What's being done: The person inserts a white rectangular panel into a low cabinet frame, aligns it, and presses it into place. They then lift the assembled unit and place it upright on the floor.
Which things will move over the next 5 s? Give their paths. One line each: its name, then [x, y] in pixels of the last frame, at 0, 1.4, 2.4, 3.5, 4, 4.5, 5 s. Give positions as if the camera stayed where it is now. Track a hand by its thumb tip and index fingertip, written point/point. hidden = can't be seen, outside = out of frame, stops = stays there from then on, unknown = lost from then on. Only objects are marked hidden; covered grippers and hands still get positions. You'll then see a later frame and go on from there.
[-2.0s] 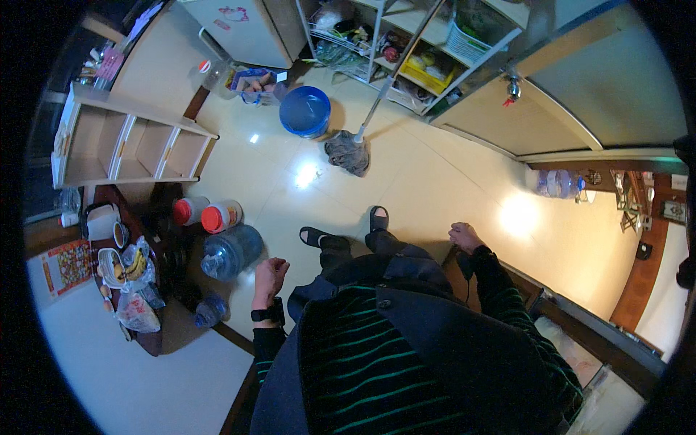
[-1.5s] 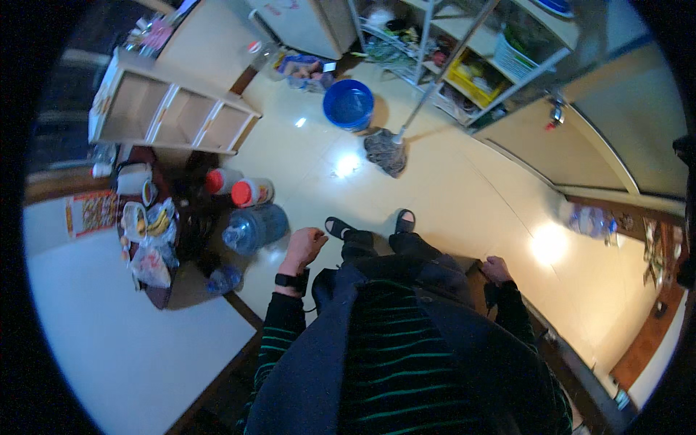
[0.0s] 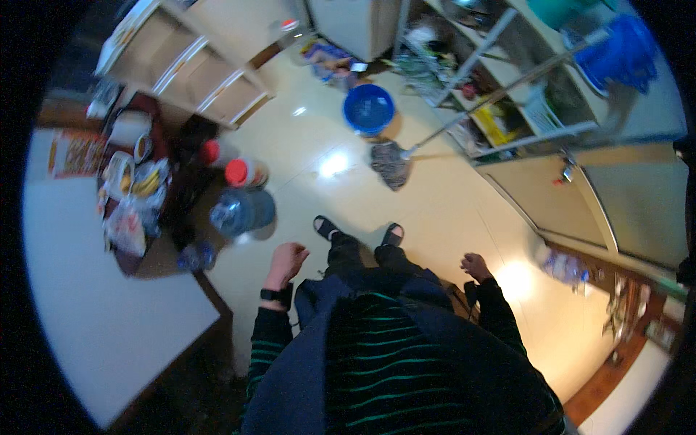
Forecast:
left hand: [307, 253]/[303, 251] [312, 251]/[307, 246] [344, 261]/[338, 259] [332, 223]/[327, 221] [331, 215]/[325, 213] [356, 216]/[349, 216] [367, 232]/[360, 234]
right hand: [461, 260]/[461, 257] [456, 275]/[458, 278] [479, 267]/[479, 265] [454, 248]/[454, 247] [483, 204]/[482, 200] [551, 122]/[531, 124] [526, 97]/[538, 108]

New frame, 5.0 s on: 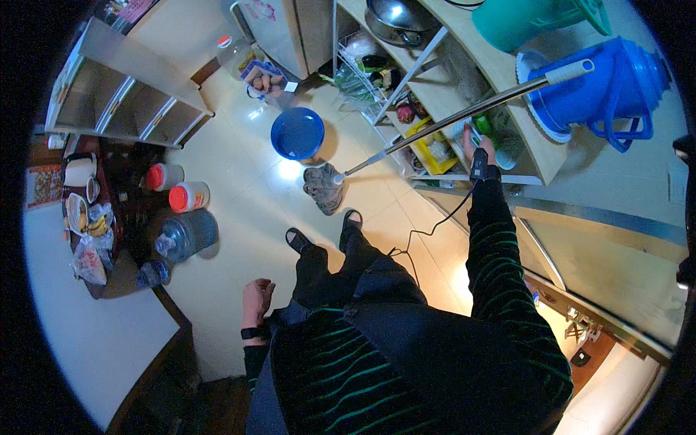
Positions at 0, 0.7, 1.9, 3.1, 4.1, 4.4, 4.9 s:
gray string mop with metal handle: [411, 139] [393, 149] [364, 203] [397, 146] [389, 152] stops
left hand: [273, 284]/[268, 283] [274, 281]/[269, 280] [251, 294]/[251, 301] [261, 302]/[262, 305] [242, 294]/[243, 297] [244, 290]/[244, 292] [239, 289]/[240, 292]
right hand: [463, 129]/[480, 139] [467, 109]/[465, 104] [380, 210]/[377, 208] [440, 130]/[443, 126] [409, 245]/[410, 242] [394, 282]/[396, 280] [382, 259]/[384, 255]

